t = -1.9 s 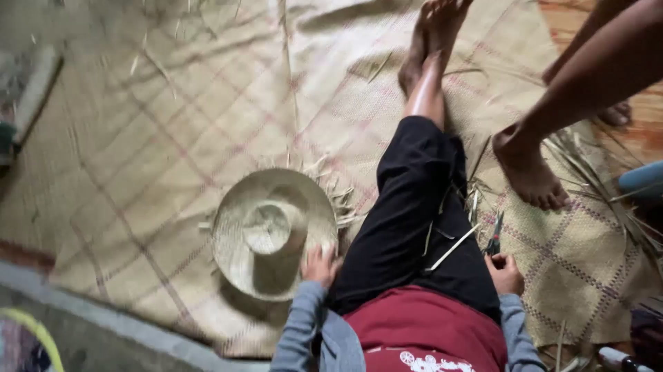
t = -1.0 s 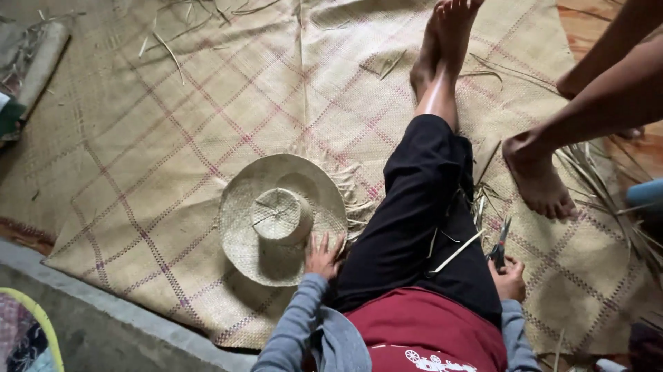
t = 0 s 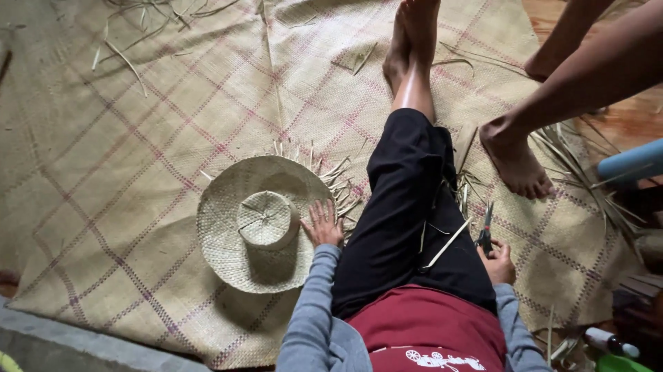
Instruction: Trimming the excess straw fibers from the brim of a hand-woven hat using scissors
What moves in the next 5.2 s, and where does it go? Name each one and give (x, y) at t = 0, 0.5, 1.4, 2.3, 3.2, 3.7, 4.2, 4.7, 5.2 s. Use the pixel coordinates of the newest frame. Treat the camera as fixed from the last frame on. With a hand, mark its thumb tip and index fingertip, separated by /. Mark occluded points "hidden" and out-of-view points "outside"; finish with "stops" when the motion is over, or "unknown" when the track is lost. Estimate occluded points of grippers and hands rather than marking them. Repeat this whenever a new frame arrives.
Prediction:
woven straw hat: (267, 223) (269, 235) (268, 230) (267, 226) (288, 205) (284, 204) (279, 196) (321, 219) (324, 220)
black-handled scissors: (486, 231) (486, 230) (486, 247) (486, 239) (489, 244) (482, 233) (476, 238) (476, 245) (491, 255)
left hand: (344, 216)/(331, 195) (337, 269)/(335, 243) (346, 243)/(331, 218) (276, 284)/(276, 265) (317, 255)/(318, 244) (290, 275)/(293, 249) (276, 242)/(270, 227) (352, 242)/(348, 248) (361, 241)/(357, 213)
right hand: (479, 246)/(493, 243) (480, 246)/(494, 242) (478, 261)/(494, 258) (479, 255)/(495, 251) (482, 258)/(497, 254) (477, 249)/(490, 243) (470, 253)/(485, 248) (470, 258)/(480, 262) (475, 270)/(484, 261)

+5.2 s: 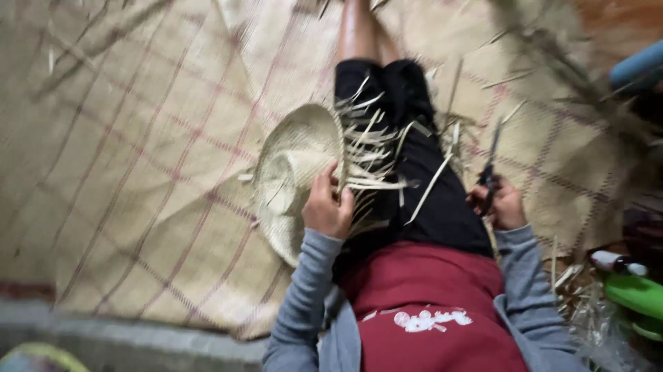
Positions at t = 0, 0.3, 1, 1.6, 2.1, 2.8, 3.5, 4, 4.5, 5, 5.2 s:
woven straw hat: (299, 184) (299, 177) (270, 156) (293, 203) (315, 194) (315, 194) (320, 169) (317, 170) (332, 165) (328, 166) (322, 165)
black-handled scissors: (489, 169) (462, 176) (445, 177) (429, 176) (450, 160) (459, 178) (447, 195) (457, 220) (444, 225) (433, 235) (436, 229)
left hand: (349, 191)/(337, 164) (350, 177)/(342, 143) (271, 177)/(266, 179) (332, 174)/(326, 163) (385, 303)/(415, 277) (351, 225)/(354, 209) (342, 175)/(340, 175) (368, 182)/(359, 177) (384, 193)/(356, 156) (382, 188)/(347, 149) (374, 187)/(342, 166)
right hand: (474, 189)/(482, 177) (450, 196)/(452, 178) (436, 197)/(434, 175) (430, 200)/(427, 178) (448, 175)/(435, 171) (458, 197)/(447, 188) (437, 225)/(437, 205) (438, 242)/(446, 218) (440, 258)/(450, 226) (439, 267)/(447, 238) (439, 259)/(449, 233)

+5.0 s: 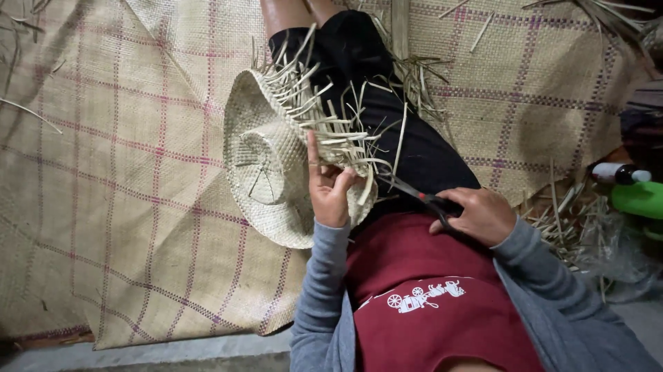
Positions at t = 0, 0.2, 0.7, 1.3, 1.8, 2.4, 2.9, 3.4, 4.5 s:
woven straw hat: (286, 160) (283, 157) (285, 158) (275, 164) (276, 167) (273, 185) (269, 184) (283, 169) (284, 165)
black-handled scissors: (423, 196) (424, 189) (405, 181) (375, 165) (365, 181) (363, 190) (360, 189) (421, 189) (418, 190)
left hand: (353, 166)/(305, 133) (347, 164)/(307, 149) (336, 162)/(307, 141) (352, 161)/(319, 134) (337, 159)/(302, 135) (261, 148)/(273, 140) (329, 165)/(323, 166) (348, 164)/(348, 165) (360, 168)/(348, 164)
right hand: (433, 230)/(438, 196) (433, 221)/(439, 190) (402, 218)/(411, 173) (356, 191)/(365, 164) (354, 200)/(355, 173) (350, 213)/(350, 185) (347, 211)/(348, 182) (429, 231)/(424, 192) (422, 225)/(428, 194)

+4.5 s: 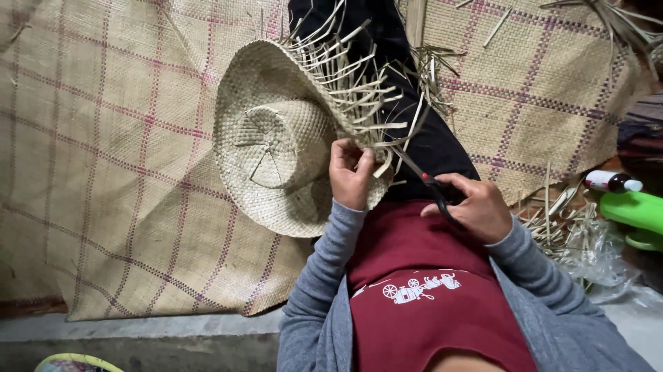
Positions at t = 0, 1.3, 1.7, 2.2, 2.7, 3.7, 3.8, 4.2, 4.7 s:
black-handled scissors: (426, 178) (390, 170) (434, 181) (435, 182) (432, 185) stops
left hand: (368, 150)/(355, 145) (368, 131)/(351, 114) (352, 133)/(353, 140) (369, 154)/(362, 147) (362, 151)/(357, 146) (370, 153)/(366, 152) (370, 153)/(367, 152) stops
right hand: (426, 213)/(435, 183) (368, 186)/(379, 159) (430, 221)/(435, 177) (440, 221)/(446, 188) (434, 222)/(441, 192) (429, 220)/(432, 199) (429, 221)/(431, 201) stops

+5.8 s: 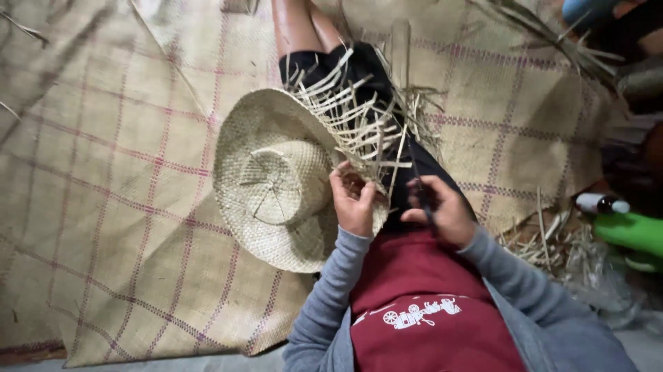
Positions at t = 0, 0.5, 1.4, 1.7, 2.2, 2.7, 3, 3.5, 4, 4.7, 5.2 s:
black-handled scissors: (418, 186) (384, 197) (440, 203) (420, 218) (415, 219) (416, 217) (418, 214) (419, 212) (423, 212) (427, 213) (419, 213)
left hand: (370, 180)/(346, 161) (371, 180)/(335, 143) (333, 181)/(336, 171) (342, 200)/(325, 182) (335, 200)/(335, 199) (334, 191)/(337, 192) (339, 190)/(338, 186) (341, 194)/(338, 187) (339, 192)/(341, 190) (367, 204)/(342, 194) (334, 197)/(341, 197)
right hand: (402, 218)/(410, 185) (366, 214)/(375, 188) (431, 238)/(433, 200) (426, 255)/(425, 222) (424, 259)/(424, 229) (421, 254)/(423, 231) (424, 248)/(426, 227) (426, 246)/(427, 225) (428, 250)/(429, 220) (429, 249)/(432, 223) (425, 246)/(429, 223)

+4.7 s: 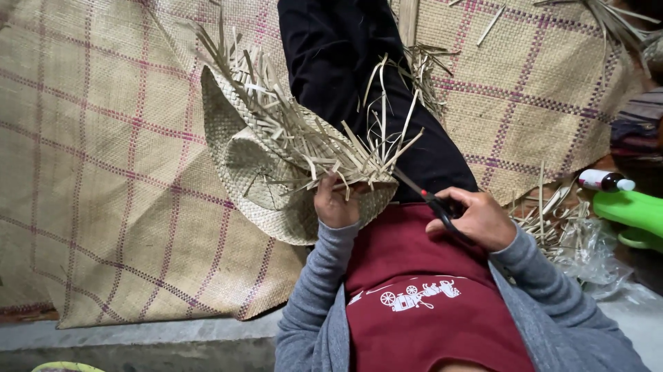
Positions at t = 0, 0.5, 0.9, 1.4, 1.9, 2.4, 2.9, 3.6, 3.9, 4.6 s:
woven straw hat: (283, 160) (286, 160) (287, 161) (286, 159) (287, 159) (288, 158) (277, 152) (274, 143) (284, 148) (264, 151)
black-handled scissors: (426, 194) (418, 194) (418, 196) (418, 194) (420, 193) (417, 189) (431, 153) (439, 111) (408, 128) (376, 139)
left hand: (362, 182)/(336, 172) (327, 175)/(335, 175) (331, 171)/(336, 177) (331, 168)/(336, 173) (331, 168)/(337, 173) (331, 167)/(339, 169) (367, 161)/(346, 141) (367, 142)/(355, 119) (380, 153)/(388, 144) (363, 141)/(358, 118)
right hand: (427, 232)/(431, 205) (422, 229)/(428, 205) (422, 228)/(428, 206) (424, 229)/(427, 208) (427, 229)/(430, 208) (421, 230)/(421, 206) (419, 192)/(428, 157) (400, 135)/(418, 103) (388, 153)/(391, 107) (362, 158)/(363, 117)

